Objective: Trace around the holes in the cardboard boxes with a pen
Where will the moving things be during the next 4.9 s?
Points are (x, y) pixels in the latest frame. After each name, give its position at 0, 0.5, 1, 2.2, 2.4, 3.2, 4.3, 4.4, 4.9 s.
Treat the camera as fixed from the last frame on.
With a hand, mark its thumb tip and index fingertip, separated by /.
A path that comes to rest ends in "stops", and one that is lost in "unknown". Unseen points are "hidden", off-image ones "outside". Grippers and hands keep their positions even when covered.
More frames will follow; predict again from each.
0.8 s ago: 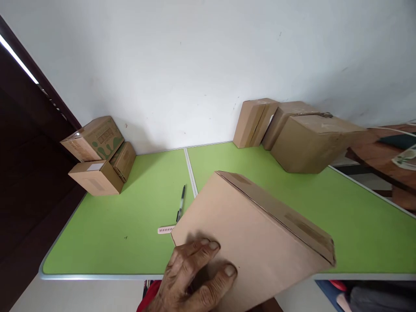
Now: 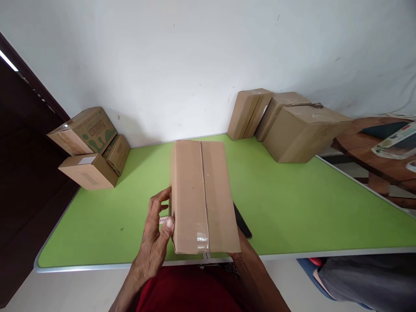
plain flat cardboard box with corner hole: (203, 198) (173, 190) (171, 196) (172, 226) (183, 238) (173, 290) (173, 305) (172, 306) (185, 289)
left hand: (168, 216)/(171, 191) (131, 200)/(143, 204) (126, 199)/(144, 185) unknown

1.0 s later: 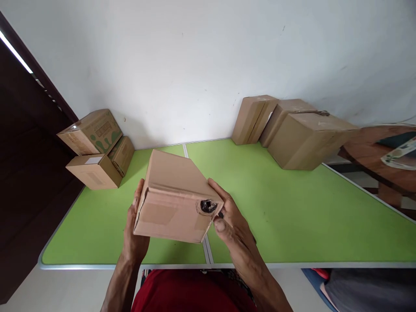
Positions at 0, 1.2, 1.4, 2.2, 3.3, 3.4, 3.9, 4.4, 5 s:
plain flat cardboard box with corner hole: (177, 198) (178, 227) (189, 240) (180, 290) (180, 305) (179, 307) (191, 290) (135, 243) (170, 202)
clear pen with black cap: (171, 206) (171, 206) (171, 206) (171, 206) (171, 206) (171, 206) (171, 206) (206, 186) (246, 164)
right hand: (213, 212)/(207, 180) (208, 192)/(207, 201) (212, 204)/(203, 210) (192, 249)/(181, 232) (190, 272)/(178, 223) (193, 267)/(181, 223) (198, 242)/(184, 215) (180, 192)/(175, 194) (217, 166)/(215, 169)

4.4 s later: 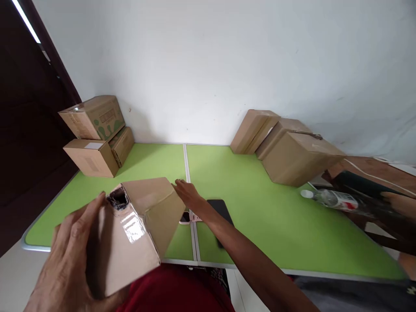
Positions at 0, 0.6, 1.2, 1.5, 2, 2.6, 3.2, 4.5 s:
plain flat cardboard box with corner hole: (135, 231) (171, 196) (187, 197) (186, 197) (185, 199) (186, 198) (186, 200) (176, 196)
clear pen with black cap: (208, 186) (247, 170) (247, 198) (244, 197) (239, 198) (261, 205) (262, 197) (196, 182)
left hand: (121, 256)/(102, 196) (158, 213)/(158, 168) (176, 214)/(182, 172) (174, 214)/(182, 173) (173, 216)/(180, 175) (173, 214)/(180, 174) (173, 217)/(181, 176) (165, 213)/(166, 171)
right hand: (177, 189)/(172, 190) (219, 169)/(217, 171) (209, 180)/(207, 181) (206, 180)/(204, 182) (202, 182)/(200, 182) (219, 189)/(217, 194) (220, 179)/(218, 184) (210, 192)/(209, 185)

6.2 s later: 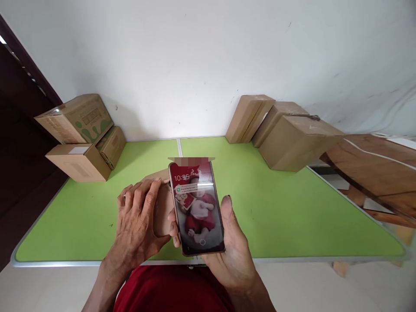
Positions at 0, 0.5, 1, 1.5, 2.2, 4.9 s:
plain flat cardboard box with corner hole: (161, 204) (165, 202) (167, 199) (165, 197) (194, 164) (254, 151)
cardboard box with white label: (79, 162) (79, 162) (79, 162) (79, 162) (79, 162) (60, 154)
smartphone: (196, 206) (206, 212) (233, 214) (224, 218) (224, 211) (224, 211)
left hand: (165, 219)/(160, 181) (164, 220)/(161, 181) (163, 218)/(164, 179) (162, 217)/(163, 179) (217, 154)/(193, 123) (59, 165)/(75, 166)
right hand: (225, 192)/(182, 204) (230, 197)/(188, 205) (240, 203)/(227, 215) (230, 212)/(230, 222) (211, 196)/(251, 167) (97, 170)/(105, 154)

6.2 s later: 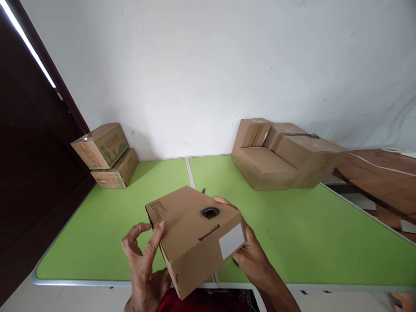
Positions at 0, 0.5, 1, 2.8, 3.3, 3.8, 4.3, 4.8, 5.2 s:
cardboard box with white label: (195, 236) (194, 228) (193, 245) hidden (169, 233) (166, 227) (172, 226) (170, 229) (176, 238)
left hand: (171, 246)/(161, 222) (183, 248)/(161, 217) (150, 225)/(161, 207) unknown
right hand: (213, 230)/(214, 199) (205, 244)/(199, 209) (218, 213)/(204, 214) (214, 224)/(198, 193) (188, 228)/(182, 188) (185, 228)/(188, 190) (193, 208)/(192, 205) (168, 213)/(174, 193) (191, 211)/(190, 210)

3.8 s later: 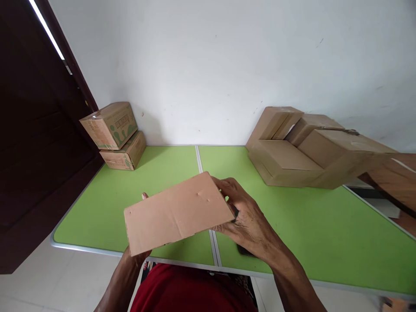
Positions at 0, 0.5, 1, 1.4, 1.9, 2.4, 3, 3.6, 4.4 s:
cardboard box with white label: (178, 213) (186, 213) (184, 220) (189, 225) (201, 214) (198, 222) (195, 234) (189, 232) (143, 186)
clear pen with black cap: (214, 182) (214, 182) (214, 182) (214, 182) (214, 182) (214, 182) (214, 182) (214, 182) (206, 191)
right hand: (198, 216)/(202, 178) (208, 197)/(205, 193) (182, 199)/(186, 180) (204, 199)/(200, 198) (204, 202)/(208, 186) (204, 201)/(207, 193) (201, 211)/(203, 201) (192, 205)/(193, 195) (212, 210)/(200, 208)

